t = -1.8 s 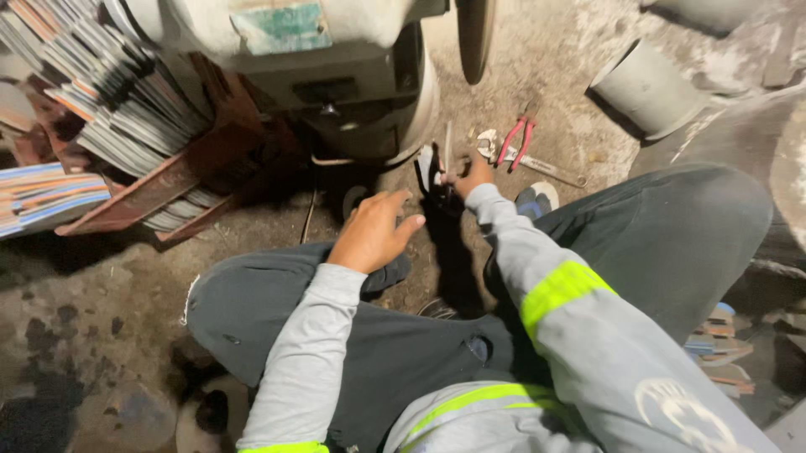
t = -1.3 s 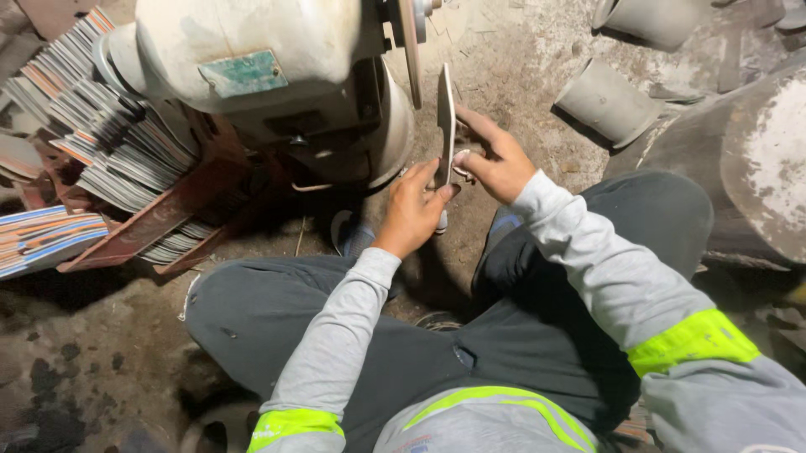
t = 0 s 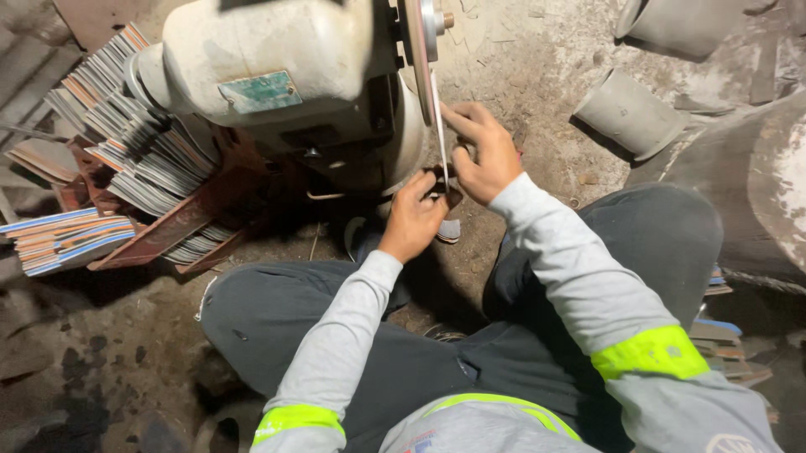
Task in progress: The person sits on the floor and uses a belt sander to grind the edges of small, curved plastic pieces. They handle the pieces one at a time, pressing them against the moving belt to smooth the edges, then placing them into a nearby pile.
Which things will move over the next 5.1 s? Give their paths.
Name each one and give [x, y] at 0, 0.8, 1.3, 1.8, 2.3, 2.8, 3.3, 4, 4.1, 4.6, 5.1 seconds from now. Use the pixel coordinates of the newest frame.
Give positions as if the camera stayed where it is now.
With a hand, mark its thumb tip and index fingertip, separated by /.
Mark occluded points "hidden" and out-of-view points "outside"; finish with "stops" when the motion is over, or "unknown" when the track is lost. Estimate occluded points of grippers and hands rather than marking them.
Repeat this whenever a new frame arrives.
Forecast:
curved gray plastic piece: [440, 130] [435, 115] [437, 156] [437, 130] [439, 151] [434, 121] [438, 151] [454, 172] [443, 148] [436, 144] [442, 174]
left hand: [446, 201]/[449, 178] [444, 164]/[444, 147] [456, 223]/[445, 199] [447, 182]/[446, 156] [450, 220]/[442, 188] [444, 168]/[445, 149] [451, 208]/[453, 185] [459, 220]/[440, 175] [452, 190]/[443, 155] [441, 171]/[449, 150] [453, 216]/[436, 171]
right hand: [465, 148]/[443, 107] [456, 131]/[436, 86] [469, 181]/[442, 138] [460, 142]/[439, 101] [471, 177]/[442, 137] [458, 145]/[438, 101] [465, 180]/[439, 136] [474, 160]/[470, 135] [457, 153]/[449, 115] [455, 138]/[433, 100] [473, 176]/[452, 146]

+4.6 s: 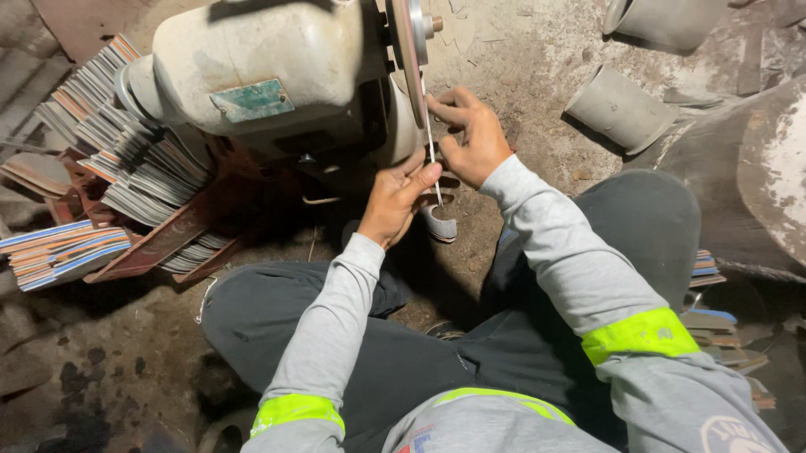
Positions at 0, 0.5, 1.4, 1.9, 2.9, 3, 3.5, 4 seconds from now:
curved gray plastic piece: [431, 141] [438, 169] [431, 223] [435, 279] stops
curved orange plastic piece: [440, 225] [440, 225] [440, 225] [410, 202] [438, 117] [431, 109] [439, 151] [424, 107]
left hand: [436, 168]/[443, 147] [451, 212]/[431, 168] [414, 237]/[393, 191] [409, 244]/[395, 205] [445, 177]/[448, 163] [436, 162]/[438, 151] [451, 204]/[451, 180] [437, 158]/[444, 160]
right hand: [448, 135]/[424, 98] [469, 171]/[446, 142] [462, 201]/[458, 196] [434, 232]/[430, 208] [451, 133]/[438, 94] [445, 121]/[428, 82] [463, 161]/[437, 126] [448, 125]/[427, 83]

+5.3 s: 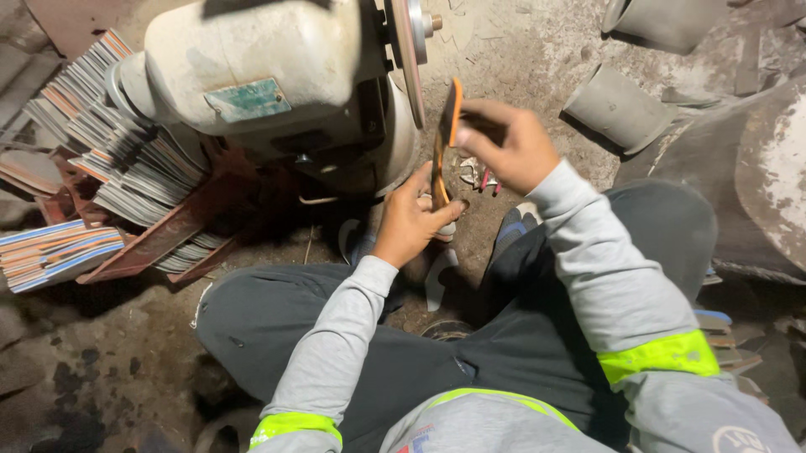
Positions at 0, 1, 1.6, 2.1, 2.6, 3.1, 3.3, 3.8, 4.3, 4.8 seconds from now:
curved orange plastic piece: [443, 141] [439, 180] [434, 156] [474, 171] [427, 118] [451, 191] [459, 168] [427, 112] [461, 173] [428, 123]
left hand: [456, 211]/[431, 169] [452, 227]/[421, 189] [460, 221]/[451, 187] [459, 222]/[432, 174] [437, 163]/[433, 149] [451, 234]/[438, 203] [442, 226]/[431, 189] [438, 152]/[435, 135] [436, 230]/[430, 192] [442, 175]/[438, 150]
right hand: [458, 137]/[451, 105] [485, 192]/[452, 161] [461, 166]/[437, 135] [487, 165]/[476, 156] [452, 116]/[423, 79] [484, 200]/[452, 176] [482, 174]/[459, 146] [443, 112]/[425, 76] [478, 182]/[457, 158] [450, 127]/[424, 87]

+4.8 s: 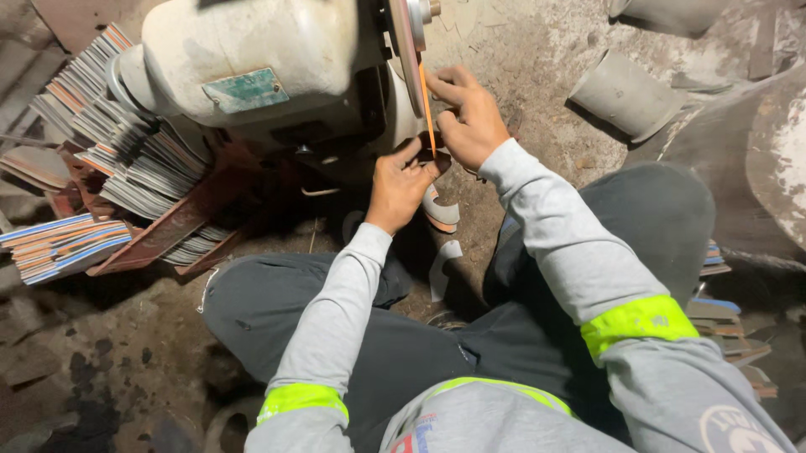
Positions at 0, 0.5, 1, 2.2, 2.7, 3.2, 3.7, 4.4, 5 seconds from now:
curved orange plastic piece: [427, 111] [457, 159] [425, 99] [443, 123] [429, 121] [438, 151] [433, 136] [435, 161] [480, 136]
left hand: [444, 165]/[440, 139] [455, 228]/[440, 196] [438, 137]/[437, 143] [453, 176]/[451, 143] [436, 154]/[439, 130] [450, 202]/[431, 164] [450, 187]/[447, 155] [422, 210]/[397, 155] [476, 211]/[442, 165]
right hand: [451, 115]/[425, 75] [492, 180]/[459, 150] [448, 112]/[425, 69] [457, 139]/[446, 99] [447, 115]/[423, 78] [474, 167]/[451, 129] [456, 150]/[429, 111] [502, 175]/[468, 145] [490, 159]/[504, 146]

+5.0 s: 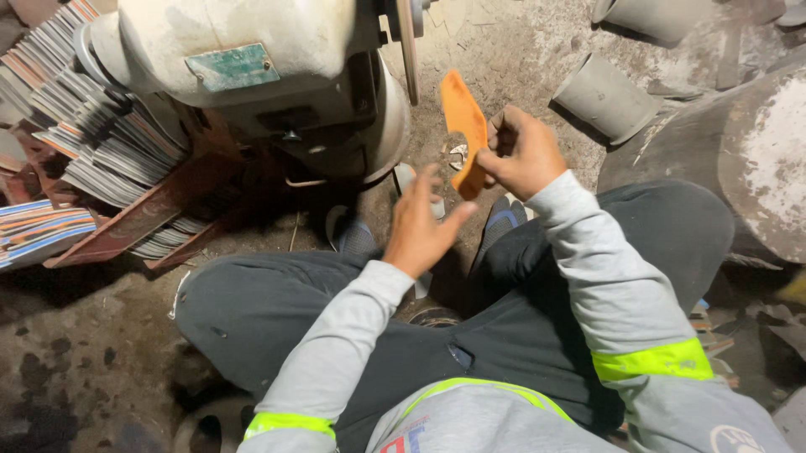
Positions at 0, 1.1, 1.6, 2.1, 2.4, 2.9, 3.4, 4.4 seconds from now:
curved orange plastic piece: [470, 130] [428, 135] [449, 166] [423, 107] [426, 141] [443, 194] [446, 241] [434, 264]
curved gray-white plastic piece: [407, 180] [407, 180] [407, 180] [407, 180] [407, 180] [407, 180] [407, 180] [400, 202]
left hand: [464, 206]/[431, 158] [439, 199]/[435, 174] [407, 212]/[405, 170] [435, 172]/[436, 150] [431, 207]/[434, 180] [431, 262]/[426, 219] [399, 240]/[384, 201] [416, 212]/[402, 184]
right hand: [479, 153]/[492, 140] [463, 161]/[430, 114] [474, 174]/[458, 147] [440, 110]/[415, 73] [448, 151]/[423, 112] [450, 179]/[447, 172] [424, 273]/[425, 271] [458, 175]/[438, 165]

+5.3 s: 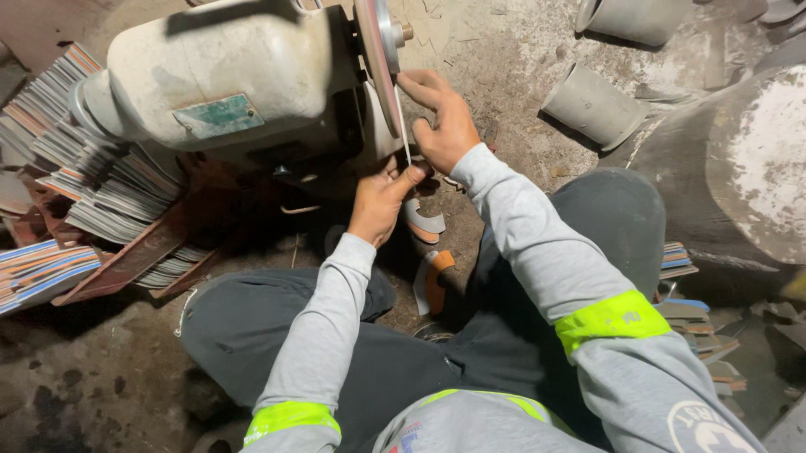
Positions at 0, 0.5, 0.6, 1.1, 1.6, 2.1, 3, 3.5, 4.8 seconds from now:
curved gray-white plastic piece: [403, 126] [428, 186] [424, 168] [401, 123] [430, 199] [422, 166] [437, 171] [428, 166] [425, 149]
left hand: [419, 171]/[419, 155] [424, 222]/[401, 185] [436, 217]/[414, 183] [416, 164]/[420, 161] [419, 242]/[400, 204] [442, 208]/[433, 183] [472, 252]/[443, 219] [444, 217]/[417, 166] [453, 199]/[405, 160]
right hand: [425, 120]/[400, 77] [466, 175]/[445, 136] [452, 169]/[432, 129] [422, 122]/[399, 82] [455, 204]/[436, 178] [447, 176]/[423, 134] [460, 196]/[458, 177] [473, 151]/[456, 117] [466, 153]/[444, 125]

